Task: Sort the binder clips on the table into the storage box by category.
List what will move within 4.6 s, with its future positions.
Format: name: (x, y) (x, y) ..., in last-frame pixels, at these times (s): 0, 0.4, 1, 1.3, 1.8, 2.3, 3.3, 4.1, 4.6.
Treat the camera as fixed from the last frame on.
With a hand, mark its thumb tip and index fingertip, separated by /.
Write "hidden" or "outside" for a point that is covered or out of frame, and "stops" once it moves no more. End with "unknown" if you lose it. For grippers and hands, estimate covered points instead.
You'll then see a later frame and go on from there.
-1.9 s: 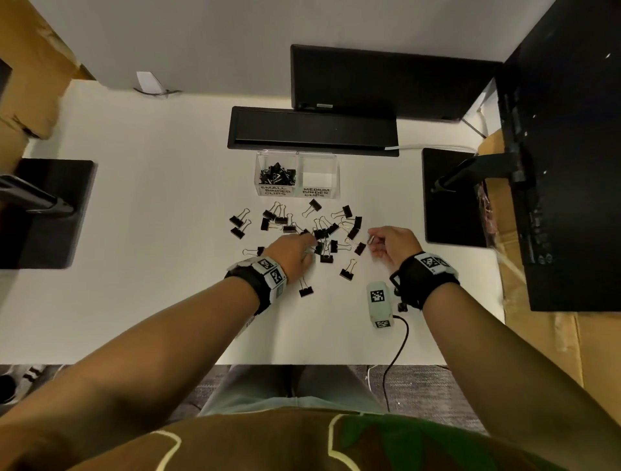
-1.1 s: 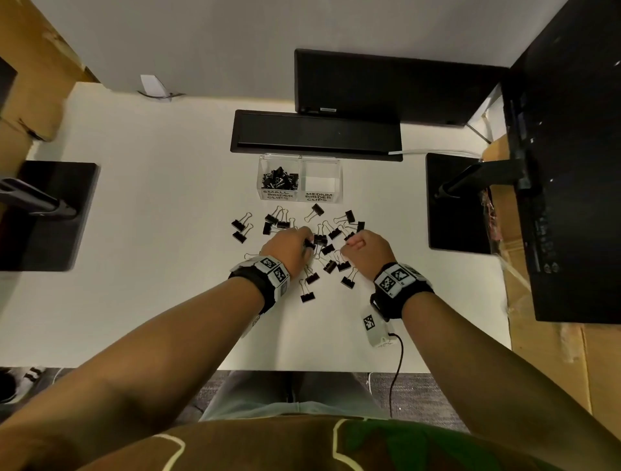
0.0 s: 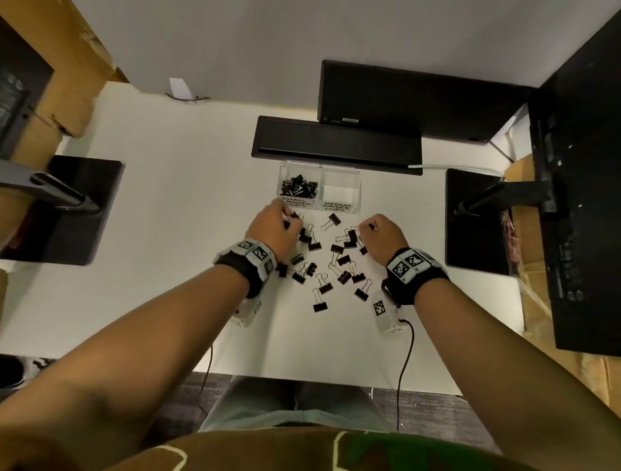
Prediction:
left hand: (297, 219)/(292, 217) (299, 186)/(295, 174) (237, 222)/(244, 218) (279, 281)/(286, 271) (308, 277)/(301, 265) (316, 281)/(316, 269) (322, 281)/(322, 270) (348, 180)/(344, 172) (350, 218)/(351, 210)
right hand: (362, 224)/(362, 231) (332, 185)/(327, 180) (300, 198)/(289, 199) (309, 272)/(302, 260) (337, 252)/(336, 246) (368, 262)/(371, 261) (364, 209)/(359, 212) (377, 225)/(375, 218) (378, 245)/(374, 235)

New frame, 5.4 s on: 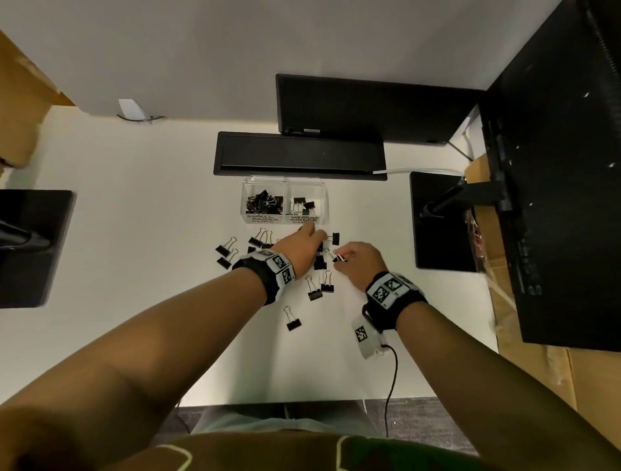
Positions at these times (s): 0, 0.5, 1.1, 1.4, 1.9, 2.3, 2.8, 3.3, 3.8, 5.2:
black binder clip: (314, 294) (314, 294) (314, 294) (314, 294) (314, 294) (314, 294) (314, 294) (314, 294) (314, 294) (309, 203)
black binder clip: (304, 232) (304, 232) (304, 232) (304, 232) (304, 232) (304, 232) (307, 228) (310, 223) (313, 218) hidden
black binder clip: (335, 239) (335, 239) (335, 239) (336, 248) (328, 269) (331, 265) (340, 209) hidden hidden hidden
left hand: (308, 253)/(320, 237) (303, 254)/(310, 245) (303, 252)/(306, 243) (313, 199)/(316, 188) (314, 231)/(321, 219) (305, 273)/(311, 256) (308, 251)/(306, 232) (294, 251)/(300, 236) (314, 226)/(317, 209) (273, 277)/(287, 267)
right hand: (337, 262)/(336, 253) (326, 199)/(328, 204) (338, 215)/(334, 211) (332, 252)/(329, 243) (321, 273)/(321, 261) (324, 267)/(327, 263) (330, 214)/(333, 207) (320, 197)/(316, 188) (337, 300)/(324, 289) (311, 205)/(307, 195)

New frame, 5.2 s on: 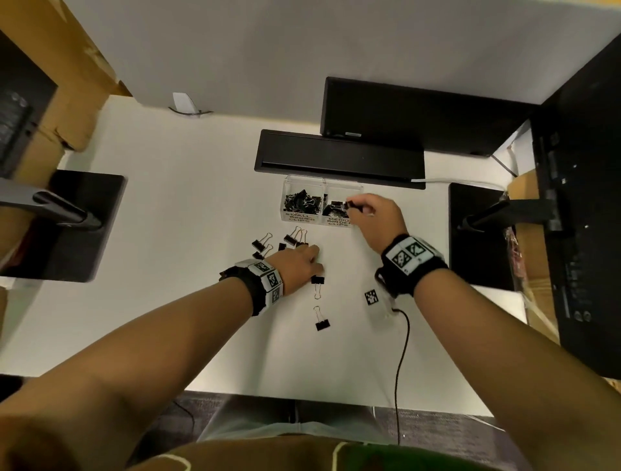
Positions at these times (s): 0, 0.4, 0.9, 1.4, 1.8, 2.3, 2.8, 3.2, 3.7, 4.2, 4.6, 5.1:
black binder clip: (317, 281) (317, 281) (317, 281) (338, 281) (360, 220) hidden hidden hidden hidden hidden hidden hidden
black binder clip: (351, 206) (337, 204) hidden hidden hidden hidden hidden hidden hidden hidden hidden hidden
black binder clip: (282, 247) (282, 247) (282, 247) (282, 247) (282, 247) (282, 247) (282, 247) (282, 247) (282, 247) (282, 247) (292, 255) (320, 259)
black binder clip: (290, 240) (290, 240) (290, 240) (290, 240) (290, 240) (290, 240) (290, 240) (290, 240) (290, 240) (290, 240) (310, 235) (337, 229)
left hand: (306, 276)/(319, 267) (299, 272)/(309, 264) (324, 234)/(324, 225) (331, 214)/(337, 204) (313, 220)/(319, 211) (255, 264)/(252, 231) (266, 261)/(262, 241) (265, 260)/(264, 238) (268, 250)/(268, 238) (268, 250)/(266, 243) (270, 256)/(274, 245) (291, 256)/(287, 247)
right hand: (353, 209)/(349, 198) (338, 207)/(331, 202) (348, 233)/(339, 238) (335, 283)/(335, 279) (360, 224)/(357, 219) (306, 252)/(296, 249) (300, 262)/(300, 249) (309, 258)/(298, 244) (330, 224)/(325, 208) (329, 210)/(322, 193) (295, 258)/(290, 249) (320, 265)/(319, 253)

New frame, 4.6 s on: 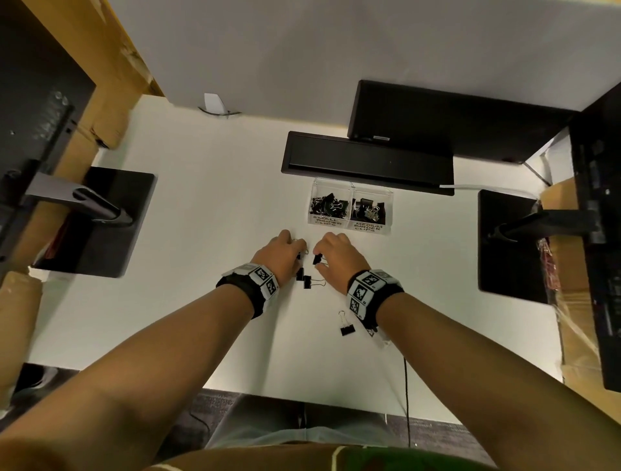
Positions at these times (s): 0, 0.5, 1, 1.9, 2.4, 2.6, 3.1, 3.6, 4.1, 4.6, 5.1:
black binder clip: (347, 329) (347, 329) (347, 329) (347, 329) (344, 317) (346, 328) (361, 274) (375, 205) (405, 194) (374, 206) (365, 207)
black binder clip: (308, 282) (308, 282) (308, 282) (308, 282) (308, 282) (308, 282) (314, 278) (348, 212) hidden hidden hidden
black binder clip: (317, 258) (346, 263) (366, 260) (360, 264) hidden hidden hidden hidden hidden hidden hidden
black binder clip: (337, 240) (366, 234) (398, 228) hidden hidden hidden hidden hidden hidden hidden hidden
left hand: (296, 259)/(300, 247) (317, 259)/(313, 250) (370, 209)/(371, 200) (307, 264)/(319, 256) (299, 280)/(301, 274) (304, 286)/(305, 271) (312, 283)/(309, 271) (353, 218)/(351, 206) (369, 208)/(365, 193) (329, 213)/(331, 207) (327, 208)/(330, 208)
right hand: (321, 261)/(316, 251) (346, 269)/(345, 257) (396, 235)/(396, 221) (355, 268)/(352, 256) (339, 320)/(333, 311) (348, 326)/(341, 322) (357, 279)/(356, 274) (372, 207)/(372, 202) (400, 193)/(403, 188) (370, 203)/(370, 201) (366, 206)/(363, 199)

